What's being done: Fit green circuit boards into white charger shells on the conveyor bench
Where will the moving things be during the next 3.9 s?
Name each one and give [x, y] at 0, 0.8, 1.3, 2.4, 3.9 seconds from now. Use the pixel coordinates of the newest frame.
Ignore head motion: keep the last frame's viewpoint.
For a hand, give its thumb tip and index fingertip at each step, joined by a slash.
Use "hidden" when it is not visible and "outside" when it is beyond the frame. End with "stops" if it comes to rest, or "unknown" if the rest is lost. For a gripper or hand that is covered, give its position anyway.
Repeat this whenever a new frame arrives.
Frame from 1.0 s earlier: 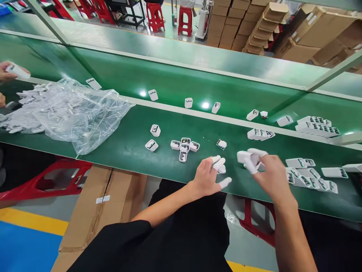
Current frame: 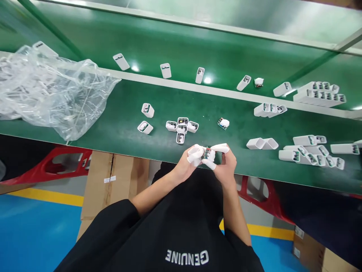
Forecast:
white charger shell: [195, 155] [202, 164] [197, 77] [207, 69] [217, 65]
green circuit board: [209, 155] [214, 154] [284, 79] [236, 65] hidden
left hand: [205, 151]/[203, 154] [214, 169]/[204, 164] [207, 110]/[201, 60] [222, 109]/[254, 22] [216, 88]/[221, 52]
right hand: [204, 157]/[211, 151] [211, 154]/[207, 143] [244, 99]/[284, 61] [207, 105]/[248, 38] [212, 84]/[231, 26]

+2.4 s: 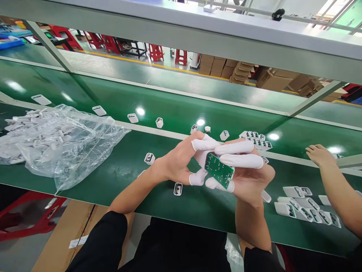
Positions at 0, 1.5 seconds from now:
white charger shell: [203, 157] [209, 149]
left hand: [215, 180]/[226, 149] [210, 163]/[211, 137]
right hand: [205, 180]/[223, 162] [207, 160]/[215, 138]

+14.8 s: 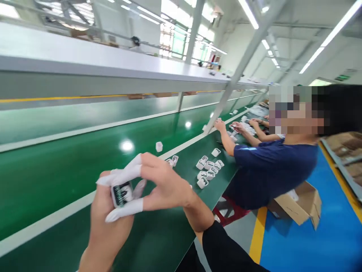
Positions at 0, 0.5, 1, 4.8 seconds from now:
white charger shell: [121, 192] outside outside outside
right hand: [109, 214]/[115, 183] outside unknown

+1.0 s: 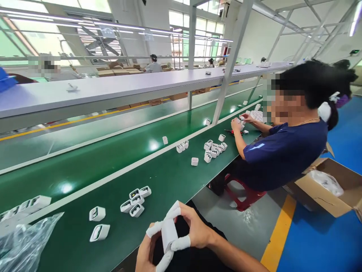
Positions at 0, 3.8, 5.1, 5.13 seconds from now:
white charger shell: [169, 234] outside stops

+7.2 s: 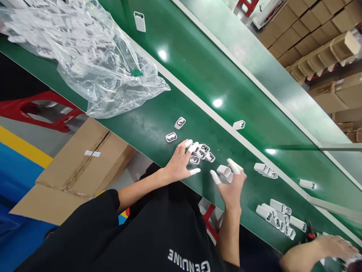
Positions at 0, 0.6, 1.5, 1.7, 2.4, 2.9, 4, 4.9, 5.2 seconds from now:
white charger shell with board: [210, 156] [210, 156] [211, 179] [212, 180] [208, 176] [216, 175] [212, 171] [240, 116] [240, 116]
white charger shell with board: [195, 159] [195, 159] [195, 159] [195, 159] [195, 159] [195, 159] hidden [188, 157] [194, 169]
left hand: [198, 169]/[198, 145] [196, 165]/[191, 144] [213, 183]/[214, 169] [214, 185]/[216, 171] [211, 177]/[210, 167] [213, 180]/[209, 163] [207, 174]/[206, 152] [188, 159]/[186, 155] [197, 173]/[190, 162]
right hand: [213, 170]/[229, 159] [214, 163]/[219, 153] [216, 170]/[207, 169] [215, 171]/[206, 169] [203, 188]/[213, 170] [222, 178]/[213, 173] [206, 179]/[212, 166] [240, 135]/[243, 131] [203, 189]/[212, 167]

